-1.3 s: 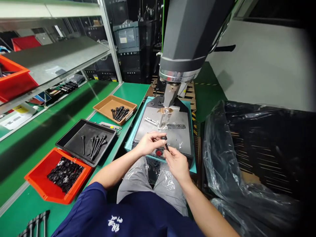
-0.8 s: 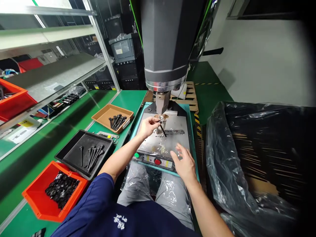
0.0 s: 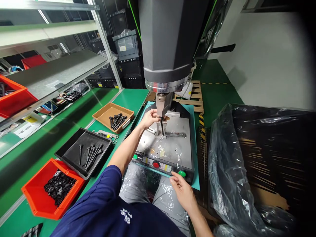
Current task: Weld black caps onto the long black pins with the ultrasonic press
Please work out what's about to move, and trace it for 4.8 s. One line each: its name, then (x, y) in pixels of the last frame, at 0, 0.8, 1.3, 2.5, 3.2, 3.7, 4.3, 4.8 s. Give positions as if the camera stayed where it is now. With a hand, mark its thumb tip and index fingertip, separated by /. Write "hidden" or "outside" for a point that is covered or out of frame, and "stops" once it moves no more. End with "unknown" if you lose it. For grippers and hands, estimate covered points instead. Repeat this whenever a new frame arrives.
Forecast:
clear plastic film sheet: (156, 174) (156, 174) (160, 159) (158, 150) (161, 143) (164, 140) stops
left hand: (163, 120)/(160, 114) (163, 121)/(163, 119) (151, 119)/(150, 115) (152, 122)/(151, 127) (153, 108)/(150, 115) (150, 104)/(147, 110) (129, 161)/(126, 154) (135, 155)/(130, 148)
right hand: (171, 178)/(170, 173) (167, 184)/(165, 180) (182, 155)/(183, 152) (172, 120)/(175, 120) (168, 110)/(169, 111) unknown

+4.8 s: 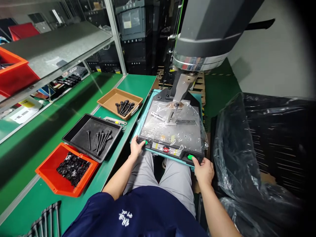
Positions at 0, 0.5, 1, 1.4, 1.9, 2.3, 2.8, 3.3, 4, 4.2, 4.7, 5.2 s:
long black pin with cap: (173, 112) (173, 112) (173, 112) (173, 112) (173, 112) (173, 112) (173, 112) (173, 112) (174, 111) (177, 115) (172, 130) (170, 134)
clear plastic film sheet: (175, 126) (175, 126) (175, 126) (175, 126) (175, 126) (172, 132) (167, 162) (164, 165) (162, 166) stops
left hand: (144, 141)/(138, 135) (144, 143)/(136, 135) (144, 144)/(136, 136) (144, 144)/(136, 136) (140, 140)/(134, 134) (136, 141)/(131, 136) (135, 156)/(132, 150) (138, 156)/(137, 154) (133, 156)/(133, 154) (138, 152)/(139, 151) (167, 140)/(168, 133) (168, 144)/(169, 142)
right hand: (193, 157)/(200, 157) (193, 160)/(200, 158) (192, 160)/(200, 158) (192, 160)/(200, 158) (206, 146)/(216, 142) (208, 153)/(209, 154) (205, 190)/(206, 190) (202, 151)/(203, 147) (178, 106)/(179, 104) (184, 108)/(185, 106) (184, 123)/(186, 118) (172, 130)/(175, 122)

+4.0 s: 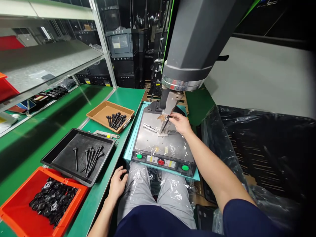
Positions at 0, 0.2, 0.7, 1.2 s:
long black pin with cap: (165, 123) (169, 128) (167, 146) (165, 150)
left hand: (127, 174)/(128, 171) (133, 169)/(135, 167) (163, 154)/(163, 147) (165, 159)/(165, 156)
right hand: (169, 119)/(169, 117) (175, 122)/(175, 119) (178, 137)/(178, 131) (167, 145)/(169, 136)

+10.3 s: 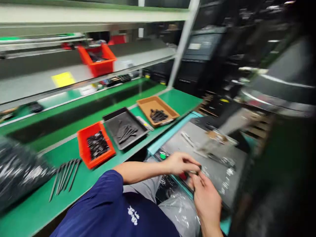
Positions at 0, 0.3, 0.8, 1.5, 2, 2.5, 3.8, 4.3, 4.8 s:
long black pin with cap: (199, 172) (207, 148) (216, 141) (214, 141) stops
clear plastic film sheet: (185, 194) (185, 194) (185, 194) (185, 194) (194, 176) (184, 175) (212, 154) (219, 154) (217, 150)
left hand: (205, 169)/(202, 166) (213, 143)/(212, 137) (223, 137)/(224, 135) (220, 134)/(221, 135) (203, 128)/(204, 127) (189, 163)/(194, 153) (211, 111)/(207, 118) (214, 109)/(209, 115) (200, 109)/(194, 108)

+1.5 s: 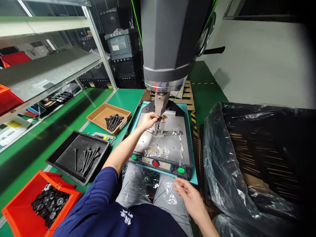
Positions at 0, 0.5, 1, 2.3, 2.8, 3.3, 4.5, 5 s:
clear plastic film sheet: (153, 172) (158, 164) (153, 167) (160, 137) (163, 135) (161, 132) stops
left hand: (157, 118)/(159, 119) (145, 120)/(146, 118) (152, 154)/(153, 142) (144, 104)/(145, 110) (146, 100)/(146, 106) (136, 105)/(133, 106) (134, 160)/(126, 151) (134, 164)/(126, 155)
right hand: (176, 183)/(174, 179) (180, 149)/(183, 146) (170, 148)/(175, 146) (165, 101)/(167, 104) (173, 119)/(176, 122) (192, 122)/(193, 122) (179, 174)/(187, 173) (179, 176)/(187, 179)

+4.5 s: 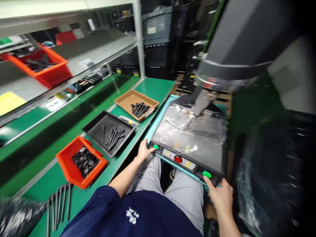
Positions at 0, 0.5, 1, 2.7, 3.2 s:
clear plastic film sheet: (193, 128) (193, 128) (193, 128) (187, 169) (164, 161)
left hand: (154, 149)/(148, 139) (154, 152)/(146, 142) (150, 144)/(145, 138) (146, 164)/(148, 160) (148, 165)/(149, 159)

